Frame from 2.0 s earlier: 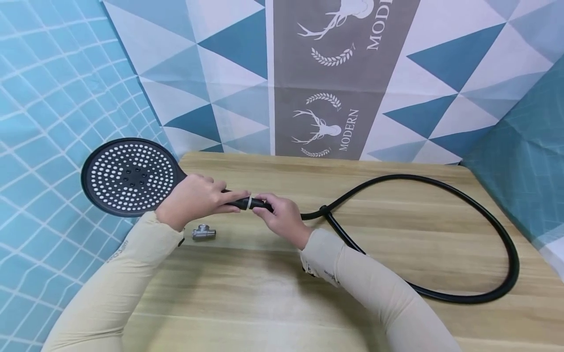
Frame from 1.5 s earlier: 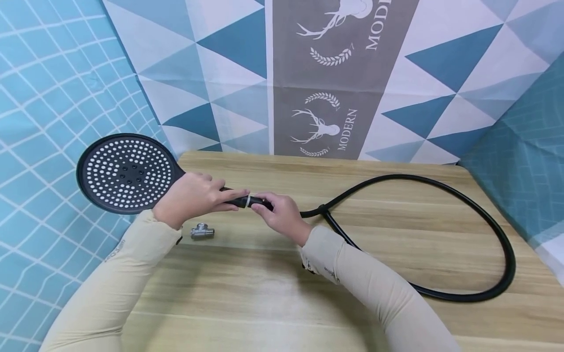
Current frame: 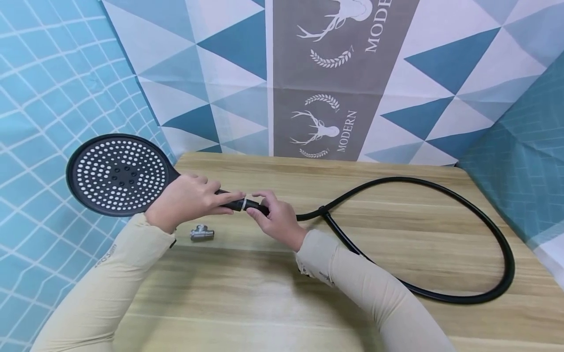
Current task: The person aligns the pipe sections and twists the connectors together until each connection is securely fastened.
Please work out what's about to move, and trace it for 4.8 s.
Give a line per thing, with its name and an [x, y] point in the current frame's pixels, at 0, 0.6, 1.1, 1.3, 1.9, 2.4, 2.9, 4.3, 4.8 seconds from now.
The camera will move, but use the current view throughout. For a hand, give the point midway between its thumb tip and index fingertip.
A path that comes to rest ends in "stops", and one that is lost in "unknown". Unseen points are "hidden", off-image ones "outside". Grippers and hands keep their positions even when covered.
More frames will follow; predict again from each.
black handheld shower head: [141, 180] [140, 184] [142, 186] [146, 185] [151, 182] [156, 183] [155, 184] [161, 181] [162, 179]
left hand: [230, 202] [229, 202] [231, 203] [234, 203] [237, 202] [240, 203] [239, 205] [245, 203] [244, 201]
right hand: [244, 205] [244, 208] [250, 208] [253, 209] [252, 205] stops

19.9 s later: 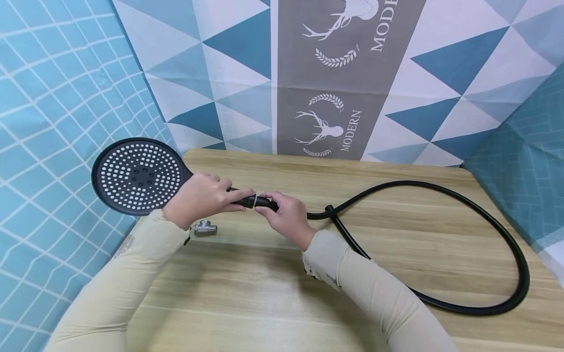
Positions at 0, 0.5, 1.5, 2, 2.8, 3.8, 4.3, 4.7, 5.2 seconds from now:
black handheld shower head: [159, 181] [163, 177] [164, 179] [161, 183] [170, 184] [177, 193] [175, 186] [178, 197] [181, 208]
right hand: [253, 203] [254, 202] [254, 207] [252, 202] [258, 196] [248, 196] [248, 192] [248, 199] [248, 206]

